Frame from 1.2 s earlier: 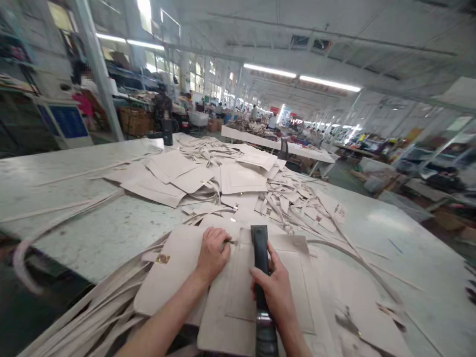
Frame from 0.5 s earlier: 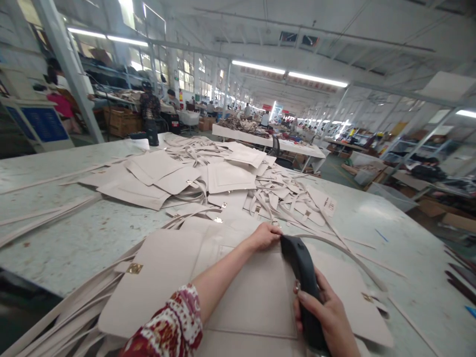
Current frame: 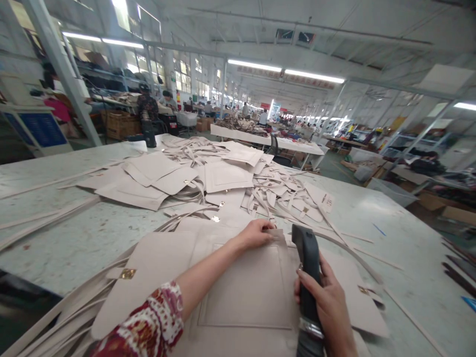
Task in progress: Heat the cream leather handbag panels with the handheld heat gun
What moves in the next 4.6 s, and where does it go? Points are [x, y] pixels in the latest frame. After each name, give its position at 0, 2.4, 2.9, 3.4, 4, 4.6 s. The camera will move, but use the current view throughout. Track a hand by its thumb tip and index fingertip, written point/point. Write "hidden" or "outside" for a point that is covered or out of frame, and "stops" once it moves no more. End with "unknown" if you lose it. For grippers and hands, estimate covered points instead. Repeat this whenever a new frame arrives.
black handheld heat gun with hose: [309, 270] [287, 308] [213, 324] [214, 325] [217, 243] [248, 304]
cream handbag panel with zipper: hidden [245, 265] [237, 283] [243, 282] [233, 288] [201, 291]
left hand: [269, 238]/[272, 233] [235, 351]/[248, 347] [177, 300]/[181, 306] [190, 299]/[194, 300] [190, 311]/[196, 313] [137, 322]/[124, 347]
right hand: [302, 272]/[313, 254] [272, 346]/[301, 296] outside/[219, 302] outside/[229, 311] [206, 243]/[211, 235] [241, 344]/[258, 292]

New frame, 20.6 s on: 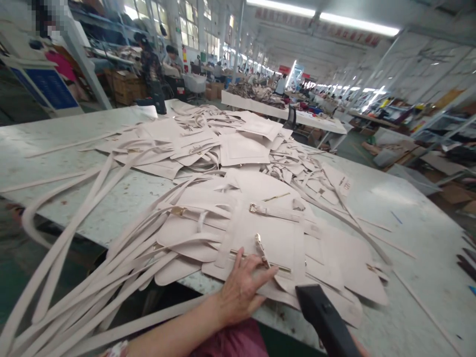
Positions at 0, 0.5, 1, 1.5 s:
black handheld heat gun with hose: hidden hidden [317, 273] [326, 232]
left hand: [263, 297]/[275, 269] [260, 294]/[274, 272] [259, 288]/[266, 282] [260, 288]/[265, 283]

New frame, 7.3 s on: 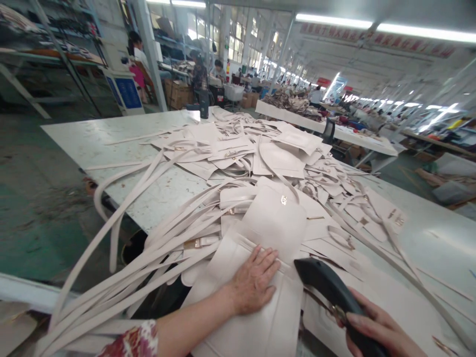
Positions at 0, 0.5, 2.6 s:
black handheld heat gun with hose: [335, 295] [282, 274] [260, 285]
cream handbag panel with zipper and flap: [254, 283] [244, 284] [243, 281]
left hand: [277, 290]/[283, 266] [229, 232]/[234, 219] [239, 234]/[241, 229]
right hand: [346, 306]/[334, 286] [282, 304]/[290, 263] [261, 319]/[267, 272]

